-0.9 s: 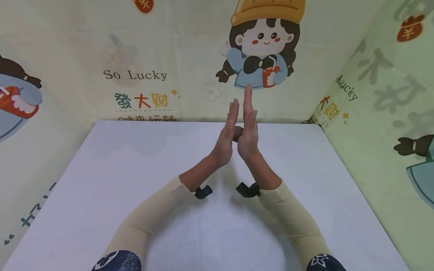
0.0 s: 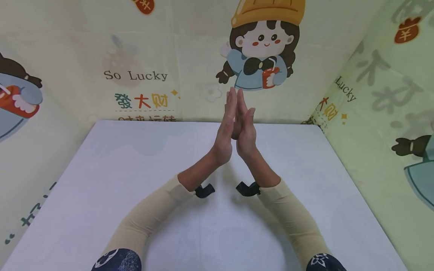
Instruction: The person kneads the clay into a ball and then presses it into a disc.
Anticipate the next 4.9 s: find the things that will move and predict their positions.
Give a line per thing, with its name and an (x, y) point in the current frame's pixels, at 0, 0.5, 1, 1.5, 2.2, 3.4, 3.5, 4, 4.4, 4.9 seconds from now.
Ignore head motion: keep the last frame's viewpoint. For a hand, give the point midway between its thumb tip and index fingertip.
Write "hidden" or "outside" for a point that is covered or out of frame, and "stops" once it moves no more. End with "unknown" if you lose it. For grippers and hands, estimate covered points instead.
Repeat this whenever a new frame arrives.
brown clay ball: (236, 130) (228, 129) (225, 130) (227, 131) (232, 128) (234, 132) (234, 132) (227, 132) (226, 131) (232, 129)
left hand: (232, 103) (222, 95) (220, 91) (227, 100) (230, 107) (229, 108) (228, 108) (221, 99) (219, 96) (230, 100)
right hand: (246, 96) (237, 103) (233, 110) (233, 107) (239, 88) (235, 96) (234, 97) (232, 105) (234, 107) (242, 99)

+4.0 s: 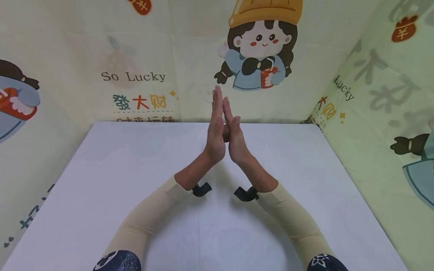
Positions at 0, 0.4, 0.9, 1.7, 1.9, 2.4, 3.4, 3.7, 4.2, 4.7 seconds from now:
brown clay ball: (226, 133) (224, 132) (231, 131) (237, 131) (237, 130) (231, 129) (225, 130) (229, 132) (235, 133) (235, 131)
left hand: (219, 101) (217, 97) (228, 101) (233, 110) (232, 107) (224, 99) (220, 98) (225, 104) (232, 112) (231, 112)
right hand: (230, 106) (232, 108) (240, 100) (247, 90) (247, 92) (241, 100) (235, 106) (240, 101) (250, 92) (249, 90)

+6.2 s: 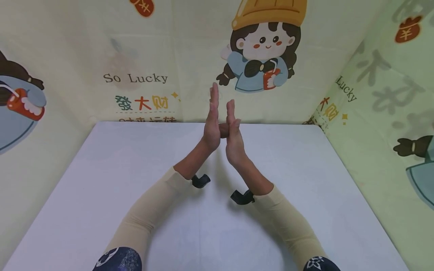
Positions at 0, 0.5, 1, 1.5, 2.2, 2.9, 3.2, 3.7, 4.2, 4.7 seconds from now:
brown clay ball: (224, 130) (223, 130) (228, 131) (235, 135) (236, 135) (229, 132) (226, 132) (225, 133) (231, 136) (235, 138)
left hand: (215, 93) (218, 95) (227, 106) (234, 116) (233, 114) (222, 97) (218, 96) (218, 98) (227, 108) (232, 116)
right hand: (234, 109) (231, 109) (238, 99) (250, 98) (249, 97) (237, 106) (233, 110) (233, 112) (241, 107) (246, 102)

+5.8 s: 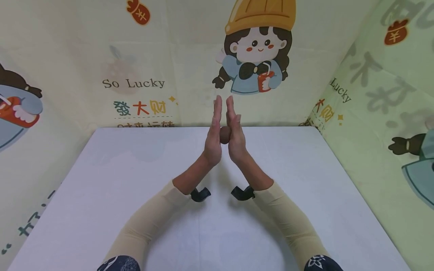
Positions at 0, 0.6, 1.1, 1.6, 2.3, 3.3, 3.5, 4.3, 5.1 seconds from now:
left hand: (218, 108) (212, 97) (209, 95) (218, 102) (226, 112) (217, 103) (212, 97) (215, 102) (225, 114)
right hand: (233, 105) (228, 108) (226, 112) (229, 106) (239, 100) (231, 105) (227, 108) (226, 109) (240, 100)

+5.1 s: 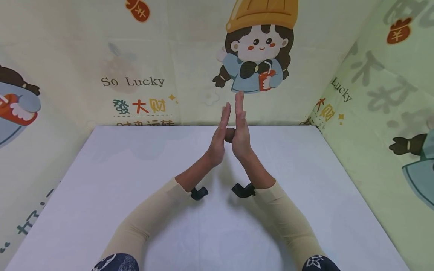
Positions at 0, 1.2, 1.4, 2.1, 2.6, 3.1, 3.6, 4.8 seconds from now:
left hand: (226, 113) (220, 101) (217, 98) (221, 104) (226, 112) (228, 111) (220, 102) (220, 107)
right hand: (241, 100) (232, 104) (230, 106) (229, 106) (240, 96) (242, 96) (234, 101) (231, 106)

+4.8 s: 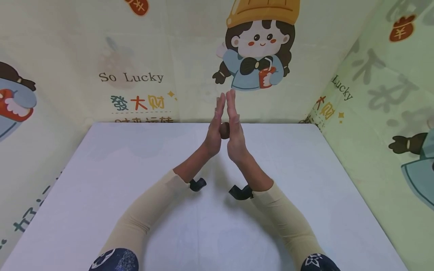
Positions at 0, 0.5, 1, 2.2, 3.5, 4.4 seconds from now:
left hand: (220, 103) (226, 110) (224, 106) (212, 94) (225, 108) (213, 95)
right hand: (231, 101) (239, 93) (238, 94) (223, 109) (241, 97) (228, 110)

